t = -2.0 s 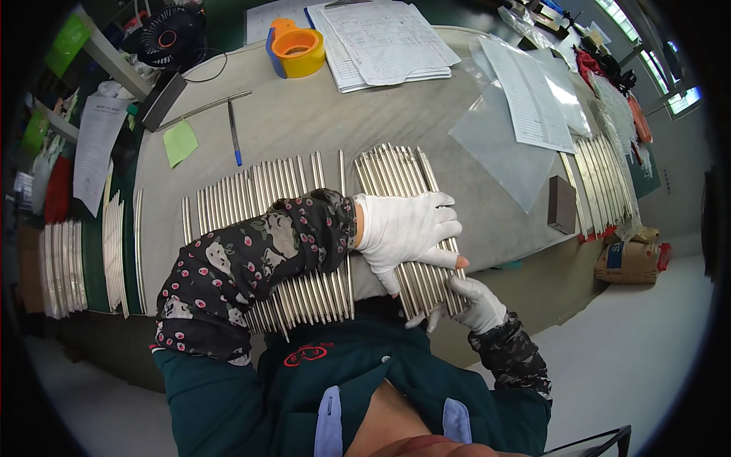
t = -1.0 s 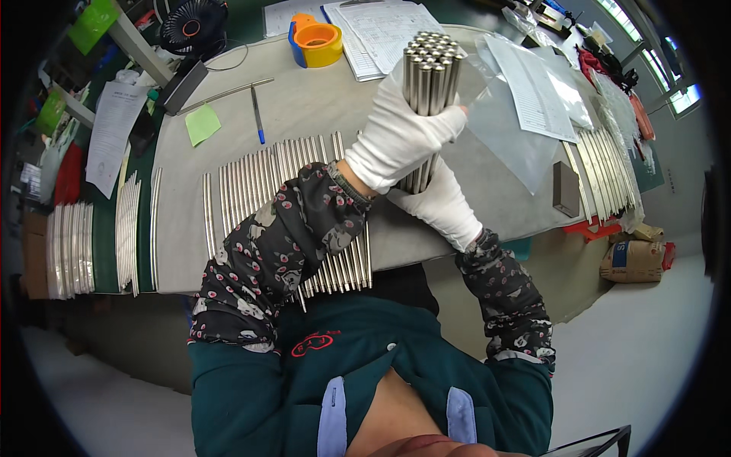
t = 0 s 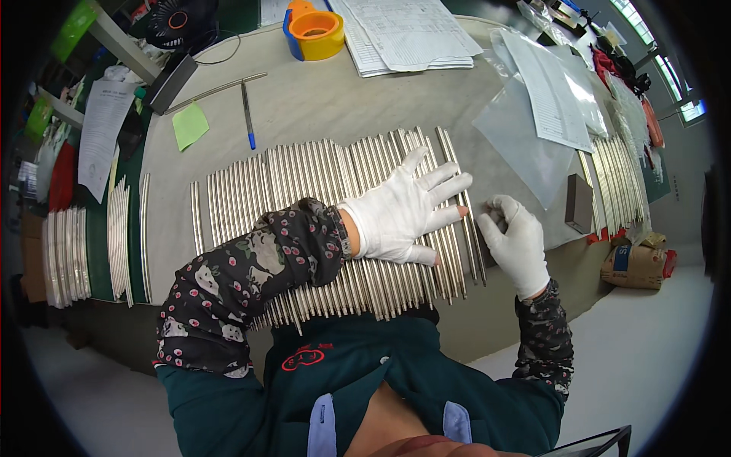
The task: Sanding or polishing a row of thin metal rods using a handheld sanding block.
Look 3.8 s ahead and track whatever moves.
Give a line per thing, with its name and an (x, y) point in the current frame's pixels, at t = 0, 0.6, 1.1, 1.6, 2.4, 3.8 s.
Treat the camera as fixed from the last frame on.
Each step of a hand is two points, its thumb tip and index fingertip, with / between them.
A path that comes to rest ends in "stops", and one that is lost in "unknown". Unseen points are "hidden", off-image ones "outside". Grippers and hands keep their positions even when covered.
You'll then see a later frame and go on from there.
bunch of thin metal rods: (417, 219) (430, 215) (445, 222) (439, 227) stops
left hand: (435, 264)/(458, 207) (404, 276)/(442, 214) (453, 232)/(477, 180) (458, 170)/(472, 133) (439, 180)/(453, 131) (449, 209)/(472, 167)
right hand: (481, 218)/(488, 207) (479, 203)/(489, 197) (492, 198)/(492, 190) (529, 273)/(541, 242) (521, 274)/(531, 250) (468, 278)/(504, 245)

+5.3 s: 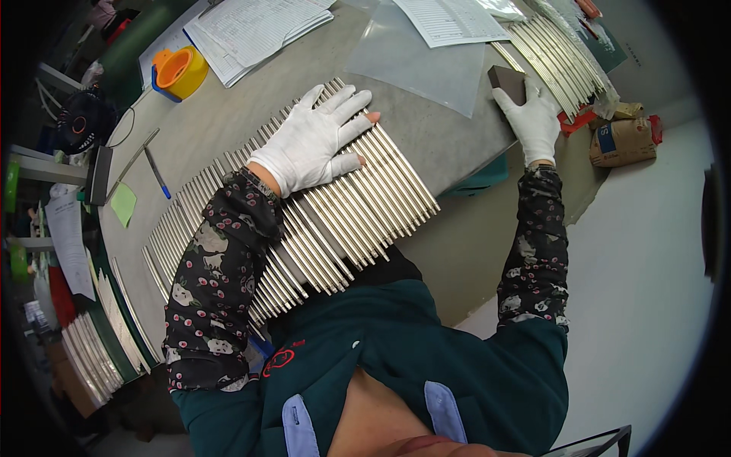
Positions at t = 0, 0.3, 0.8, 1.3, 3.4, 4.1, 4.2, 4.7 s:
dark brown sanding block: (509, 89) (537, 114) (450, 194) (436, 169) (462, 202) (482, 228) (488, 226) (452, 198)
left hand: (366, 165)/(374, 112) (367, 165)/(374, 113) (372, 162)/(379, 112) (372, 166)/(376, 112) (383, 151)/(391, 104) (384, 152)/(390, 104) (381, 153)/(389, 104) (380, 156)/(387, 106)
right hand: (495, 93)/(526, 81) (525, 125)/(546, 102) (446, 220)/(454, 171) (444, 207)/(449, 158) (462, 228)/(466, 181) (487, 253)/(487, 206) (490, 253)/(494, 206) (454, 223)/(458, 175)

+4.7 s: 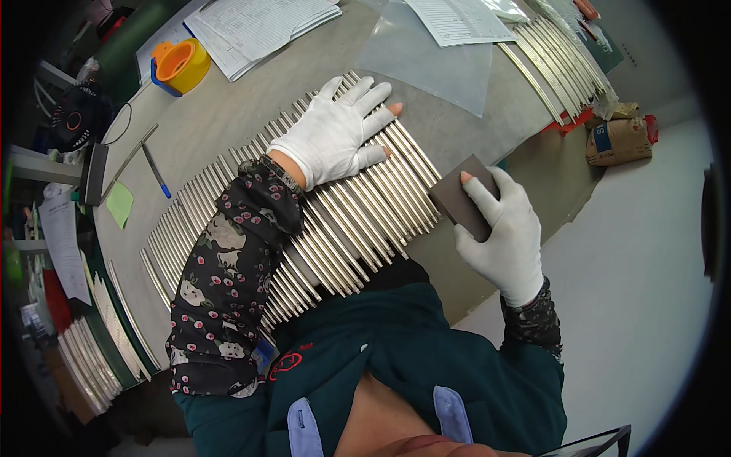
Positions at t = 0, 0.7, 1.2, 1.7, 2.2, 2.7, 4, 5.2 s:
dark brown sanding block: (466, 197) (494, 220) (436, 166) (470, 215) (454, 200) (471, 242) (467, 226) (458, 229)
right hand: (465, 221)/(469, 173) (493, 248)/(500, 201) (442, 205)/(445, 156) (469, 245)/(473, 196) (448, 227)/(455, 180) (471, 271)/(476, 223) (464, 251)/(464, 202) (458, 261)/(461, 209)

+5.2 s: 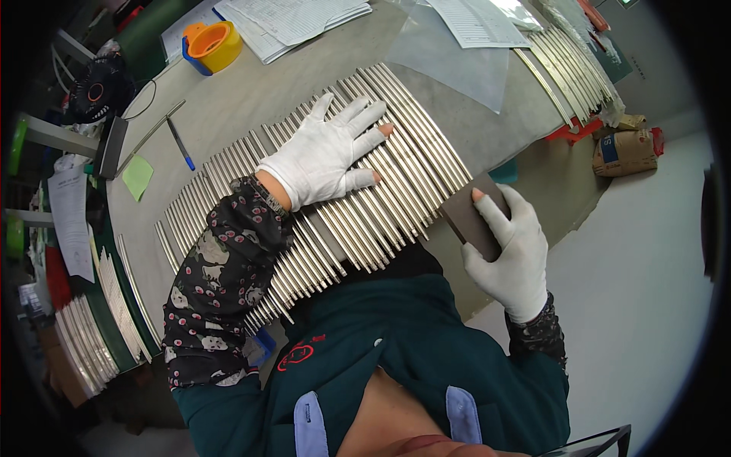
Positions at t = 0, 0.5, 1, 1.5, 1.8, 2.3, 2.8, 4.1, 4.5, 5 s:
dark brown sanding block: (477, 214) (451, 206) (428, 180) (409, 169) (417, 180) (426, 203) (447, 260) (414, 201) (444, 234) (423, 215)
left hand: (384, 182)/(394, 119) (370, 181)/(374, 130) (368, 189)/(375, 127) (368, 195)/(373, 128) (368, 195)/(375, 128) (366, 195)/(372, 128) (370, 182)/(374, 122) (362, 222)/(365, 153) (353, 225)/(359, 157) (356, 229)/(360, 158)
right hand: (476, 245)/(481, 194) (455, 231)/(450, 183) (429, 212)/(430, 161) (415, 207)/(417, 158) (427, 217)/(426, 168) (424, 232)/(426, 181) (449, 293)/(449, 245) (418, 234)/(419, 186) (439, 265)/(442, 215) (421, 241)/(421, 192)

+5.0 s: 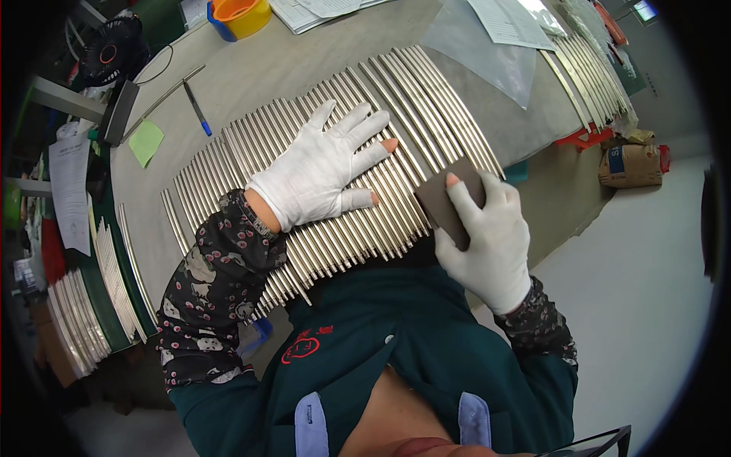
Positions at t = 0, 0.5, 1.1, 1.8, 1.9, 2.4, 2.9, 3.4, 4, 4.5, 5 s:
bunch of thin metal rods: (416, 150) (419, 147) (422, 145) (424, 141) (425, 141) (427, 140) (429, 140) (412, 142) stops
dark brown sanding block: (451, 200) (506, 229) (508, 208) (537, 178) (537, 186) (527, 188) (542, 191) (525, 193) (495, 213) (459, 187) (498, 228)
right hand: (447, 227)/(452, 177) (494, 259)/(511, 210) (496, 235)/(514, 189) (522, 197)/(544, 159) (525, 205)/(545, 167) (514, 208)/(534, 170) (529, 211)/(546, 171) (514, 216)/(530, 172) (484, 237)/(500, 189) (455, 220)/(463, 169) (490, 257)/(500, 206)

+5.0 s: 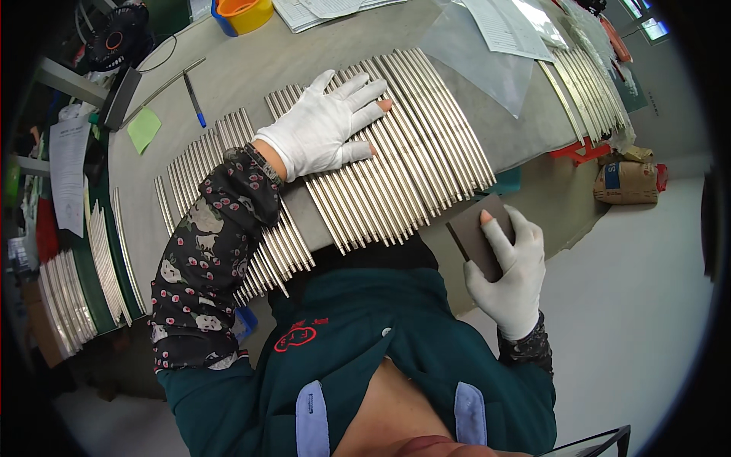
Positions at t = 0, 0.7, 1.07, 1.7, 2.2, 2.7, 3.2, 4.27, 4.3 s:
dark brown sanding block: (482, 235) (461, 212) (456, 199) (462, 196) (467, 236) (445, 249) (447, 223) (445, 216) (454, 226)
right hand: (473, 264)/(484, 214) (451, 231)/(461, 182) (448, 219)/(457, 172) (455, 218)/(468, 172) (462, 266)/(473, 216) (440, 277)/(449, 230) (439, 254)/(452, 203) (441, 245)/(447, 197) (445, 249)/(453, 201)

